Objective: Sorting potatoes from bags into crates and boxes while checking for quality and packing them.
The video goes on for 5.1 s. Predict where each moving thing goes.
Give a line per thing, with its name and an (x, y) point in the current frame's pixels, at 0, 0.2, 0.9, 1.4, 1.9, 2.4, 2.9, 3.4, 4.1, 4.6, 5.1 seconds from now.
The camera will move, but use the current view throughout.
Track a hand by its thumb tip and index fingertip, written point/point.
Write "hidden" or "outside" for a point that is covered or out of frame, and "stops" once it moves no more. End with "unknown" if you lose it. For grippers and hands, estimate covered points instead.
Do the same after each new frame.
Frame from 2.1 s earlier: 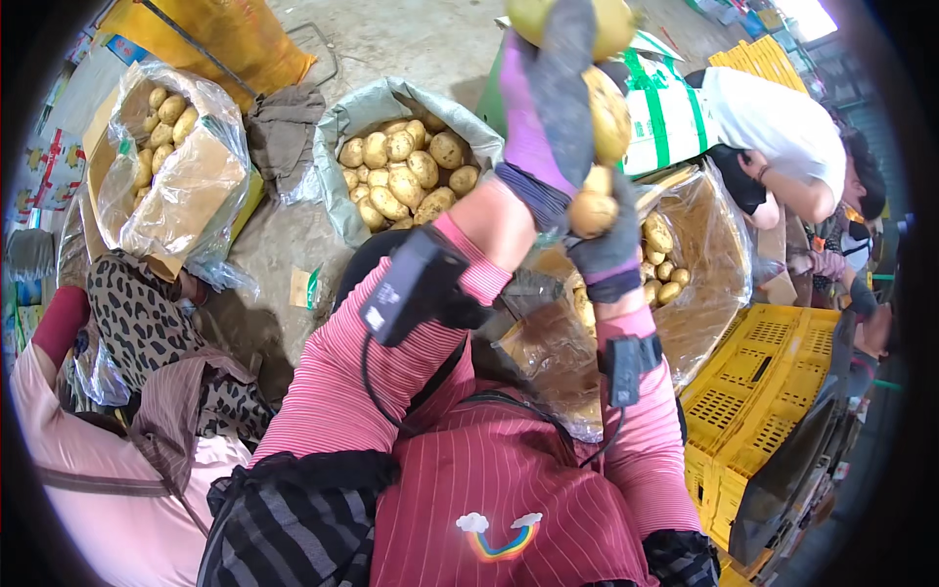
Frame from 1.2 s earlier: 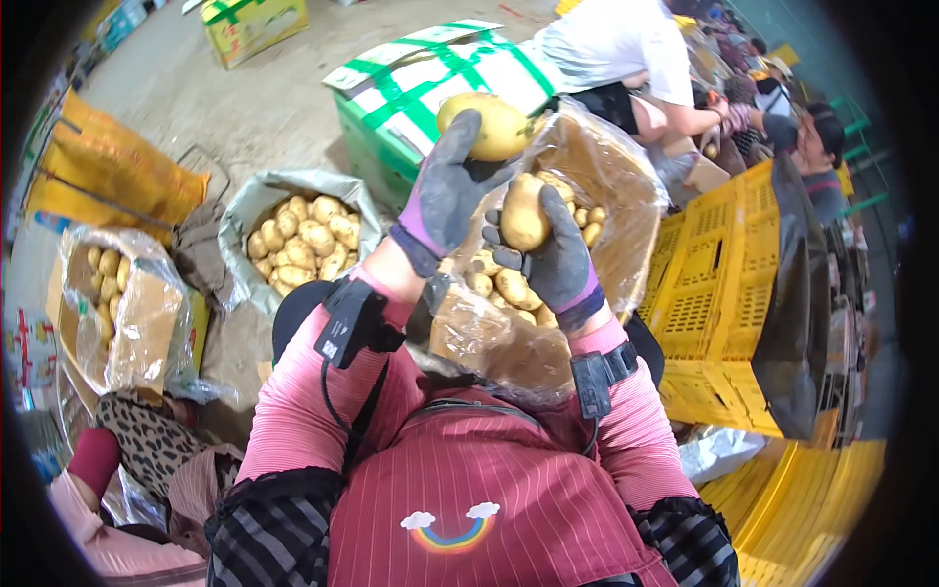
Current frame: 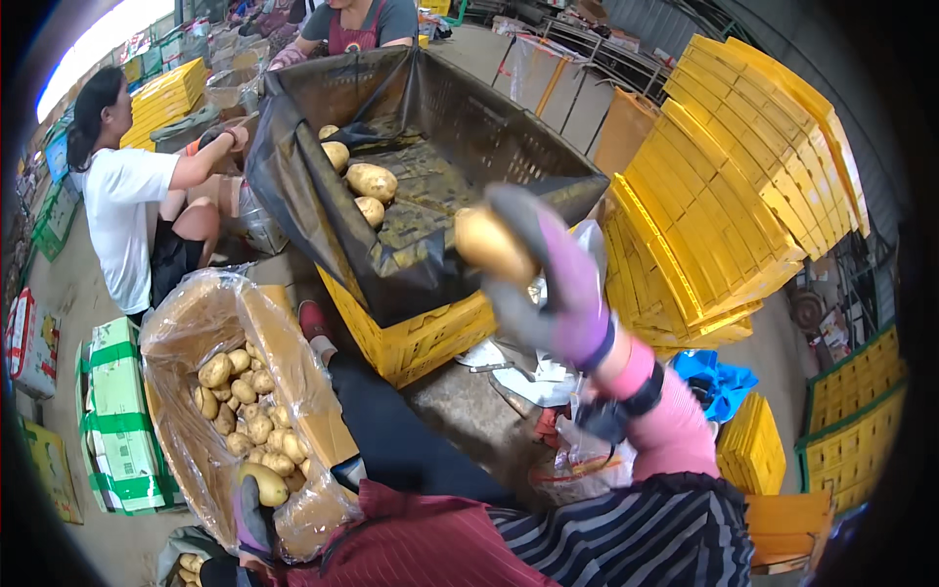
large greenish potato: (263, 484) (273, 472) (302, 445) (581, 285) (663, 60) hidden hidden hidden hidden hidden hidden
oblong tan potato: (491, 245) (680, 40) hidden hidden hidden hidden hidden hidden hidden hidden hidden
left hand: (244, 477)/(257, 466) (251, 465)/(274, 457) (276, 435)/(299, 424) (338, 440)/(335, 413) (278, 463)/(273, 444) (269, 457)/(268, 441) (135, 451)/(144, 417) (102, 484)/(106, 454) (118, 503)/(123, 472) (130, 497)/(133, 470) (125, 498)/(134, 470)
right hand: (496, 274)/(500, 196) (676, 47)/(706, 35) (449, 417)/(428, 358) (566, 355)/(606, 236) (628, 100)/(622, 97) (576, 208)/(581, 172) (300, 428)/(263, 417) (252, 440)/(243, 422) (234, 373)/(221, 345) (238, 402)/(232, 382) (230, 405)/(231, 387)

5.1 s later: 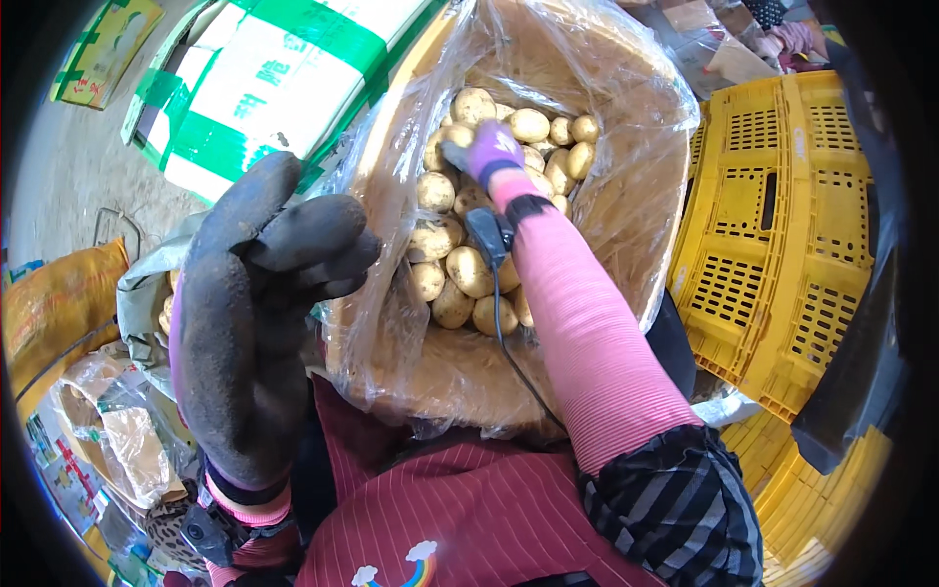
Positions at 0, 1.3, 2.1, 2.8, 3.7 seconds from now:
large speckled potato: hidden hidden (516, 147) (486, 125) hidden
left hand: (181, 279)/(270, 173) (264, 247)/(337, 172) (277, 257)/(324, 178) (325, 278)/(338, 179) (588, 394)/(608, 331)
right hand: (457, 145)/(476, 127) (510, 98)/(530, 91) (444, 145)/(438, 130) (535, 95)/(482, 105) (765, 525)/(770, 461)

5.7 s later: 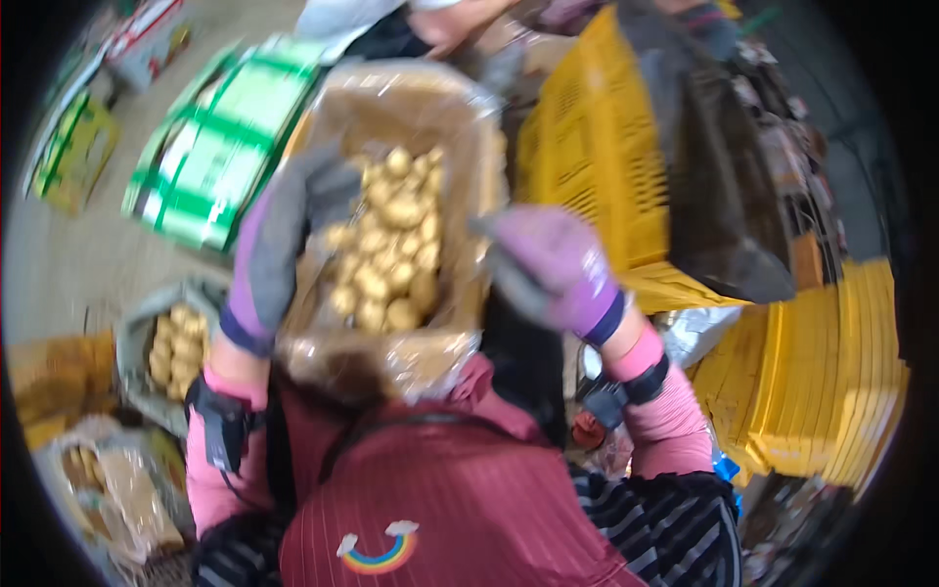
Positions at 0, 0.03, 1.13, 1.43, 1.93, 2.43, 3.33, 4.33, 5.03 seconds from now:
oval yellow potato: hidden hidden (354, 211) (339, 204) (292, 164) (292, 164) (295, 186) (134, 334) (153, 314)
round yellow potato: hidden hidden hidden hidden hidden hidden (376, 181) (346, 192) (371, 182)
left hand: (303, 195)/(331, 151) (273, 184)/(312, 149) (208, 224)/(220, 192) (204, 216)/(228, 198) (230, 208)/(247, 210) (212, 221)/(240, 205) (283, 225)/(284, 197) (342, 210)/(346, 172) (296, 187)/(328, 168)
right hand: (497, 264)/(483, 229) (485, 242)/(472, 209) (344, 187)/(374, 167) (351, 218)/(355, 196) (374, 187)/(384, 178) (427, 178)/(426, 165) (373, 201)/(373, 180) (374, 193)/(365, 146) (409, 156)/(366, 173)

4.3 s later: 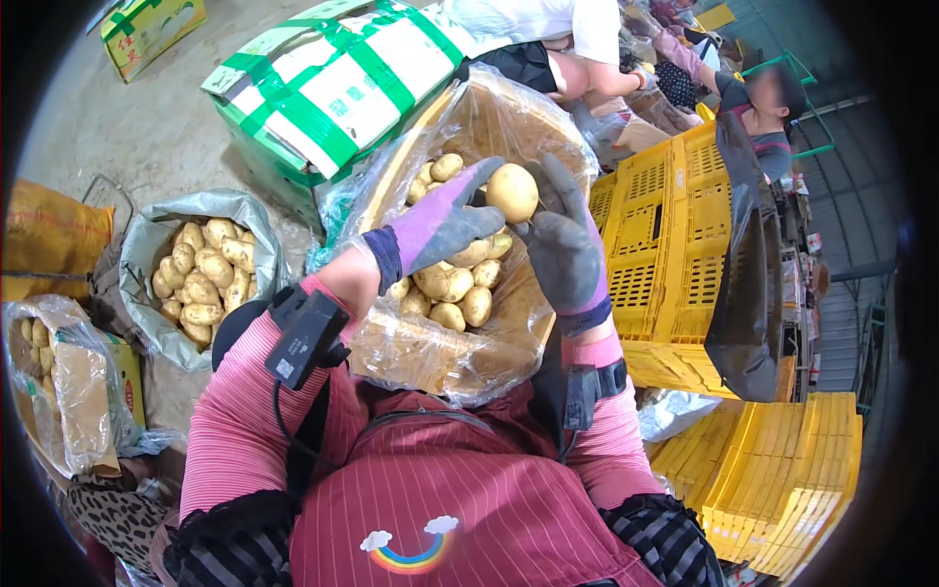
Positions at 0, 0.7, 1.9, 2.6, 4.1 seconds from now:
oval yellow potato: (469, 245) (449, 227) (132, 270) hidden hidden
round yellow potato: (512, 192) (531, 194) (208, 270) hidden hidden
left hand: (501, 206)/(502, 171) (465, 162)/(485, 159) (520, 264)/(505, 133) (485, 219)/(485, 157) (441, 142)/(424, 127)
right hand: (549, 209)/(541, 162) (581, 192)/(524, 182) (231, 213)/(234, 188) (523, 175)/(510, 167) (417, 202)/(427, 194)

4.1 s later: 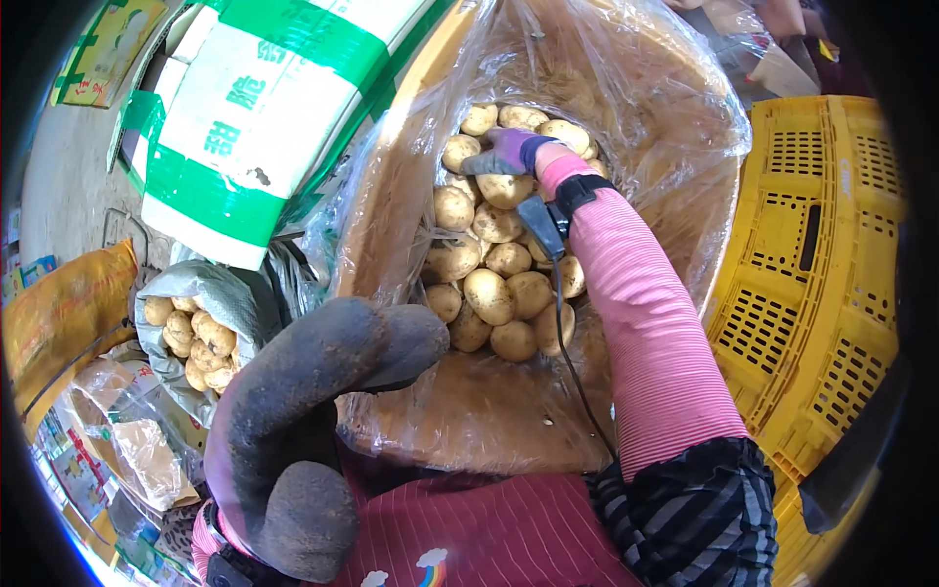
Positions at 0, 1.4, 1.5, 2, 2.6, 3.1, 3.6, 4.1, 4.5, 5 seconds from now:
pair of dirt-marked potatoes: hidden hidden hidden hidden hidden hidden (495, 181) (510, 159) (543, 257) (571, 325)
left hand: outside/(295, 279) (226, 419)/(310, 280) (233, 410)/(320, 280) (235, 399)/(321, 292) (155, 560)/(282, 349) (204, 566)/(320, 408) (260, 575)/(347, 407) (321, 492)/(312, 348) (556, 495)/(528, 352) (543, 576)/(594, 526)
right hand: (467, 170)/(484, 147) (475, 118)/(480, 109) (481, 118)/(480, 112) (484, 119)/(498, 107) (510, 137)/(526, 121) (512, 153)/(524, 137) (477, 157)/(468, 150) (525, 133)/(481, 145) (593, 345)/(494, 336) (586, 567)/(522, 502)

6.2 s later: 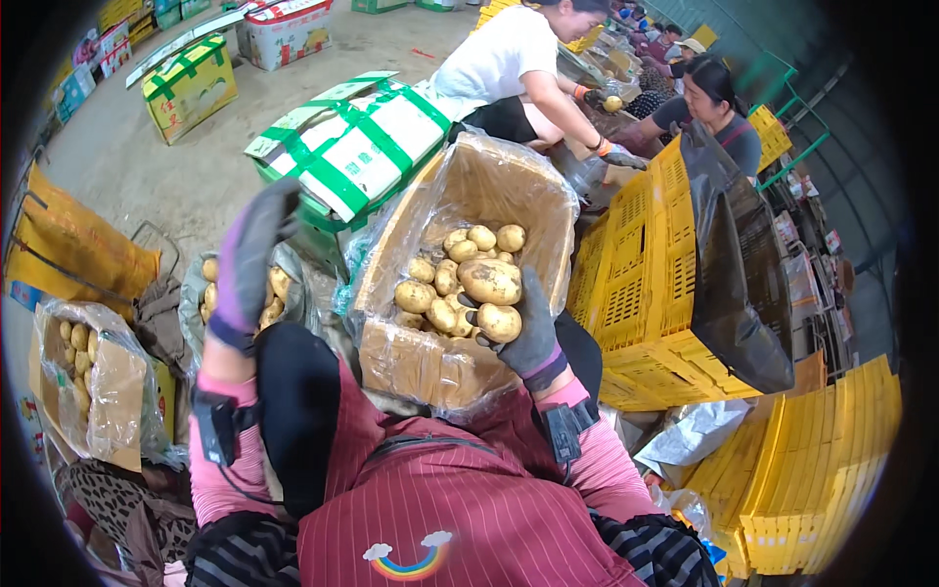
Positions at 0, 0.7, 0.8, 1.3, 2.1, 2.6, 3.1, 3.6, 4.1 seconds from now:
pair of dirt-marked potatoes: (493, 298) (360, 215) (307, 223) (233, 320) hidden hidden hidden hidden hidden
grey-green sack of potatoes: (246, 298) (254, 307) (255, 304) (244, 302) (240, 291) (244, 299) (252, 295) (248, 271) (248, 271)
left hand: (272, 203)/(292, 182) (192, 347)/(198, 350) (202, 337)/(200, 340) (174, 309)/(154, 295) (258, 307)/(252, 282) (295, 327)/(295, 300) (233, 256)/(239, 245) (410, 161)/(428, 160) (406, 154)/(416, 152)
right hand: (492, 305)/(491, 265) (330, 178)/(305, 196) (270, 196)/(256, 209) (398, 217)/(392, 210) (511, 256)/(503, 242) (545, 275)/(534, 261) (557, 274)/(543, 258) (509, 243)/(508, 229) (483, 288)/(489, 271)

